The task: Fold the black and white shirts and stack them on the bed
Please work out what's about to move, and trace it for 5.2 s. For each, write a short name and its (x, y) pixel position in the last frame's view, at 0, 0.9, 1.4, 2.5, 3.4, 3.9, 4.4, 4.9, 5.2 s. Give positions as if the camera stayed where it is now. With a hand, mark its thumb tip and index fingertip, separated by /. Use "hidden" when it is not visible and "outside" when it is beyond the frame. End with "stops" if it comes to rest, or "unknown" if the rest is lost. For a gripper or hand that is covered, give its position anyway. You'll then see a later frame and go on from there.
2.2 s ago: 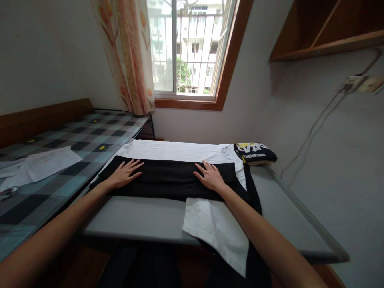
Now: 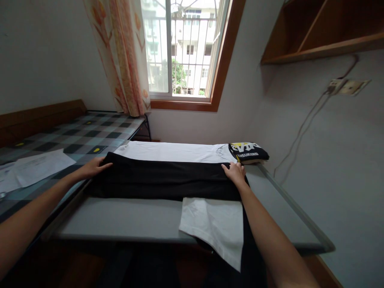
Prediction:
plain black shirt: (167, 179) (164, 179) (166, 167) (168, 166) (185, 166) stops
left hand: (117, 165)/(113, 164) (113, 166)/(111, 162) (114, 154)/(113, 153) (121, 161)/(122, 156) (172, 163)/(171, 157) (175, 165)/(176, 161) (168, 157)/(166, 149) (171, 159)/(167, 154) (175, 167)/(173, 161)
right hand: (223, 165)/(229, 165) (224, 163)/(227, 163) (225, 148)/(227, 146) (213, 159)/(213, 155) (211, 162)/(212, 155) (205, 166)/(205, 160) stops

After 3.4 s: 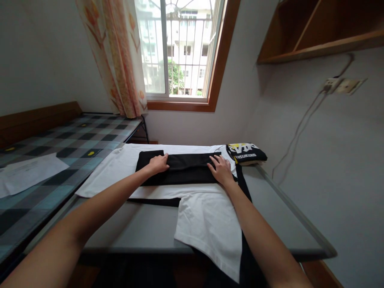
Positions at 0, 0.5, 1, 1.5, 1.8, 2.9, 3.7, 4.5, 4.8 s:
left hand: (168, 166)/(167, 159) (171, 168)/(172, 164) (164, 159)/(162, 152) (167, 162)/(163, 157) (170, 170)/(169, 164) (169, 176)/(171, 171) (163, 171)/(164, 174) (165, 172)/(168, 173) (163, 172)/(164, 174)
right hand: (208, 164)/(209, 157) (202, 168)/(202, 162) stops

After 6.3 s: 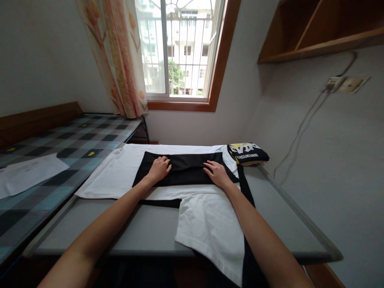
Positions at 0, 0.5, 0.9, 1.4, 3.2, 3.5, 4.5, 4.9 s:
plain black shirt: (183, 169) (183, 169) (183, 169) (183, 169) (186, 170) (187, 169) (170, 169) (169, 170)
left hand: (171, 164)/(170, 160) (163, 162)/(159, 155) (164, 163)/(160, 157) (177, 173)/(176, 163) unknown
right hand: (204, 168)/(203, 164) (204, 168)/(203, 164) (204, 168)/(203, 164) (204, 169)/(203, 164) (217, 163)/(223, 164) (219, 164)/(222, 163) (177, 167)/(178, 158) (180, 165)/(181, 157)

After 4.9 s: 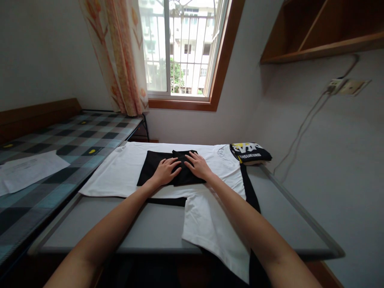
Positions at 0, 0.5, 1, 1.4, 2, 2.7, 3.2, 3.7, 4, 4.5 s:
plain black shirt: (173, 168) (173, 168) (173, 168) (173, 168) (175, 168) (189, 166) (171, 165) (168, 166) stops
left hand: (180, 168)/(181, 162) (180, 170)/(181, 163) (179, 171)/(181, 164) (181, 179)/(182, 164) (180, 182)/(183, 165) (180, 171)/(181, 165) (168, 158)/(163, 150) (162, 157)/(160, 149) (166, 160)/(167, 152) (161, 157)/(163, 152)
right hand: (184, 163)/(184, 156) (186, 166)/(187, 158) (176, 158)/(174, 155) (184, 152)/(181, 149) (195, 162)/(198, 164) (208, 158)/(209, 156) (181, 166)/(179, 158) (173, 178)/(173, 162) unknown

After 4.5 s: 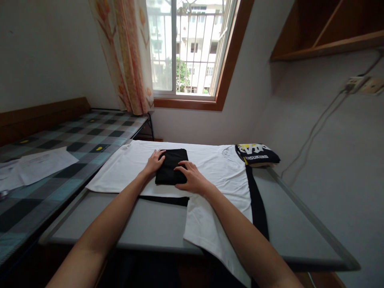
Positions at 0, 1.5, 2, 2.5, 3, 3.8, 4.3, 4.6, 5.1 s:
plain black shirt: (172, 166) (185, 162) (186, 163) (186, 163) (186, 163) (186, 162) (223, 163) (238, 172) (235, 173)
left hand: (165, 156)/(167, 151) (168, 166)/(171, 160) (176, 165)/(179, 158) (182, 176)/(186, 165) (187, 173)/(191, 168) (185, 170)/(188, 167) (184, 169)/(186, 170) (184, 171)/(185, 172) (184, 171)/(184, 173)
right hand: (177, 185)/(174, 169) (181, 181)/(181, 162) (180, 176)/(182, 159) (190, 162)/(188, 158) (207, 151)/(205, 162) (199, 163)/(202, 158) (238, 158)/(233, 150) (252, 167)/(247, 160) (247, 191)/(239, 182)

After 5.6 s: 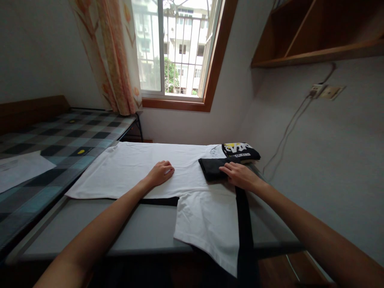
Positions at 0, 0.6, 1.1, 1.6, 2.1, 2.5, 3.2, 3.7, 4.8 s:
plain black shirt: (221, 170) (225, 168) (225, 167) (226, 169) (228, 168) (230, 172) (254, 117) (241, 150) (243, 150)
right hand: (230, 176)/(220, 172) (231, 159)/(221, 158) (231, 159)/(223, 158) (228, 169)/(224, 160) (229, 160)/(225, 156) (229, 168)/(228, 167) (258, 123)/(254, 115) (249, 153)/(241, 146) (239, 144)/(242, 141)

